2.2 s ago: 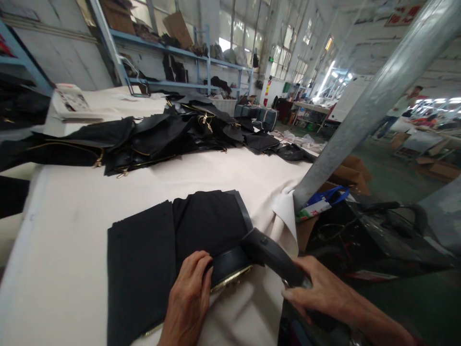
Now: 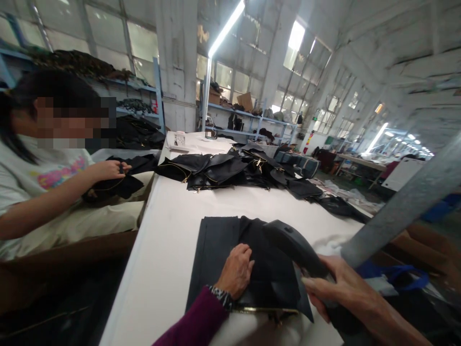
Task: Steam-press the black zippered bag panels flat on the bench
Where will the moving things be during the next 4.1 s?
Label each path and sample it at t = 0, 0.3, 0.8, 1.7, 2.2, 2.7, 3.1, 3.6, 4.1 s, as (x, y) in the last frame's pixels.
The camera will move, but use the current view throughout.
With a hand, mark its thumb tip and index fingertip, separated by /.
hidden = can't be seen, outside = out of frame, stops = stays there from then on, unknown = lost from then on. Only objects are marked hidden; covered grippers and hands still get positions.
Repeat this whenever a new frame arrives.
black handheld steamer nozzle with hose: (299, 249) (276, 239) (267, 238) (248, 234) (274, 233) (250, 238) (273, 233) (276, 243) (278, 235)
black bag panel with gold zipper: (256, 269) (253, 268) (242, 267) (233, 269) (242, 267) (235, 270) (244, 266) (247, 268) (248, 260)
left hand: (253, 260)/(256, 254) (246, 251)/(251, 255) (209, 231)/(206, 228) (223, 224)/(226, 212) (219, 225)/(220, 217) (226, 227)/(229, 219) (214, 227)/(214, 227) (227, 234)/(226, 233) (225, 236)/(224, 232)
right hand: (299, 276)/(302, 284) (277, 254)/(283, 261) (264, 257)/(271, 264) (244, 260)/(251, 263) (271, 257)/(275, 261) (244, 261)/(251, 264) (267, 253)/(273, 257) (272, 260)/(279, 266) (273, 253)/(279, 257)

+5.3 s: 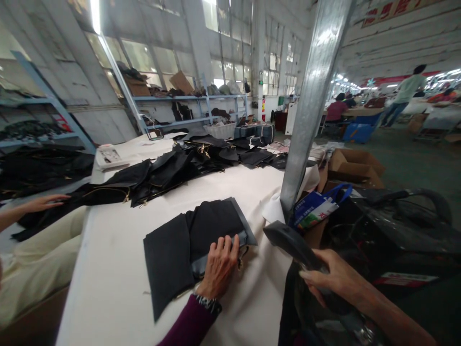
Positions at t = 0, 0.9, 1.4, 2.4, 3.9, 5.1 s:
black handheld steamer nozzle with hose: (297, 247) (296, 252) (290, 257) (276, 256) (265, 241) (260, 223)
black bag panel with gold zipper: (194, 246) (199, 246) (201, 245) (190, 246) (184, 252) (183, 252)
left hand: (230, 251)/(238, 235) (239, 258)/(251, 250) (236, 256)/(244, 251) (226, 238)/(233, 234) (223, 232)/(230, 237) (222, 230)/(229, 235)
right hand: (299, 272)/(303, 275) (297, 274)/(300, 274) (294, 281)/(296, 275) (281, 285)/(278, 276) (270, 263)/(274, 261) (272, 237)/(269, 231)

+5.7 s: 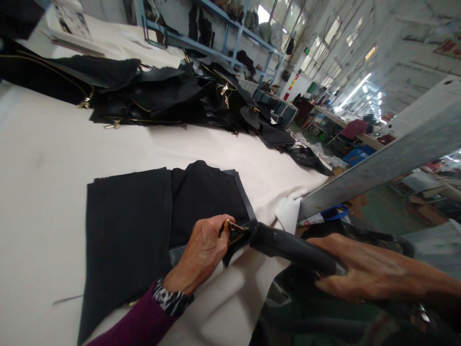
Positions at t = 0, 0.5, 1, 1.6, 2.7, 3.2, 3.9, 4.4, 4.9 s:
black handheld steamer nozzle with hose: (295, 250) (284, 238) (296, 250) (279, 222) (337, 233) (374, 337) outside outside outside
black bag panel with gold zipper: (166, 231) (160, 232) (163, 233) (158, 227) (150, 231) (163, 234) (135, 294) (109, 302) (133, 250)
left hand: (229, 223)/(239, 229) (228, 223)/(238, 226) (230, 222)/(237, 227) (232, 215)/(236, 222) (231, 220)/(235, 220) (226, 251)/(230, 236) outside/(162, 339) (199, 334)/(209, 309) (173, 300)/(198, 274)
right hand: (320, 280)/(301, 258) (312, 270)/(303, 260) (322, 280)/(313, 271) (308, 243)/(302, 235) (342, 266)/(365, 288) outside outside outside outside

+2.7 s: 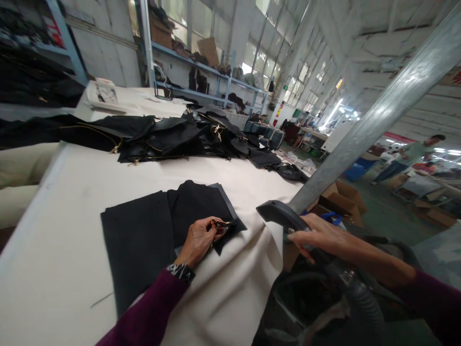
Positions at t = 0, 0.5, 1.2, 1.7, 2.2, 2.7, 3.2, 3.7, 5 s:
black handheld steamer nozzle with hose: (287, 218) (308, 278) (323, 323) (291, 320) (295, 328) (260, 293) (241, 296) (226, 297) (236, 195)
black bag panel with gold zipper: (166, 233) (174, 236) (159, 267) (144, 272) (155, 244) (147, 246) (137, 245) (133, 245) hidden
left hand: (222, 223)/(226, 224) (220, 248)/(223, 237) (151, 343)/(175, 303) (201, 308)/(207, 288) (181, 287)/(199, 267) (195, 263)/(197, 267) (191, 273)/(198, 270) (189, 273)/(197, 269) unknown
right hand: (290, 238)/(304, 250) (319, 319)/(324, 325) outside outside/(301, 344) outside (275, 345)/(273, 335) (250, 343)/(248, 319) (239, 343)/(238, 315) (237, 228)/(243, 227)

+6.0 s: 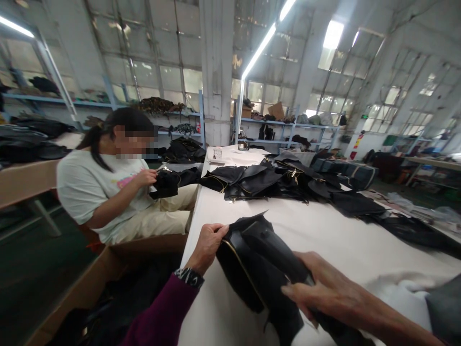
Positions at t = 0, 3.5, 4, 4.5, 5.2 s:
black handheld steamer nozzle with hose: (282, 258) outside hidden hidden outside
black bag panel with gold zipper: (254, 269) hidden (288, 294) (281, 296) (280, 296)
right hand: (286, 287)/(288, 280) outside unknown

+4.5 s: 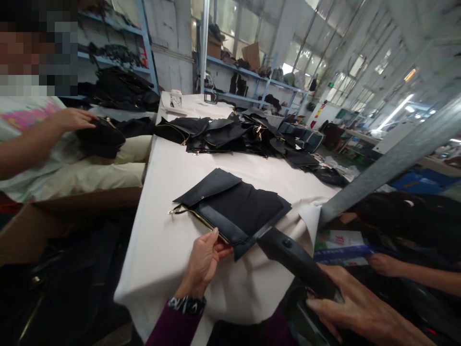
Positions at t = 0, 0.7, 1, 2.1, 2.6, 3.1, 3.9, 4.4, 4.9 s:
black handheld steamer nozzle with hose: hidden (291, 257) (266, 239) (299, 232) (311, 209) (263, 185) hidden hidden (226, 248)
black bag panel with gold zipper: (232, 211) (231, 211) (232, 207) (236, 217) (239, 218) (232, 217) (234, 216) (227, 207) (236, 207)
left hand: (224, 227)/(227, 233) (225, 227)/(229, 233) (227, 229)/(231, 236) (225, 236)/(223, 245) (227, 194)/(225, 192) (220, 196)/(223, 197) (212, 182)/(208, 188) (191, 187)/(195, 185) (202, 195)/(210, 191)

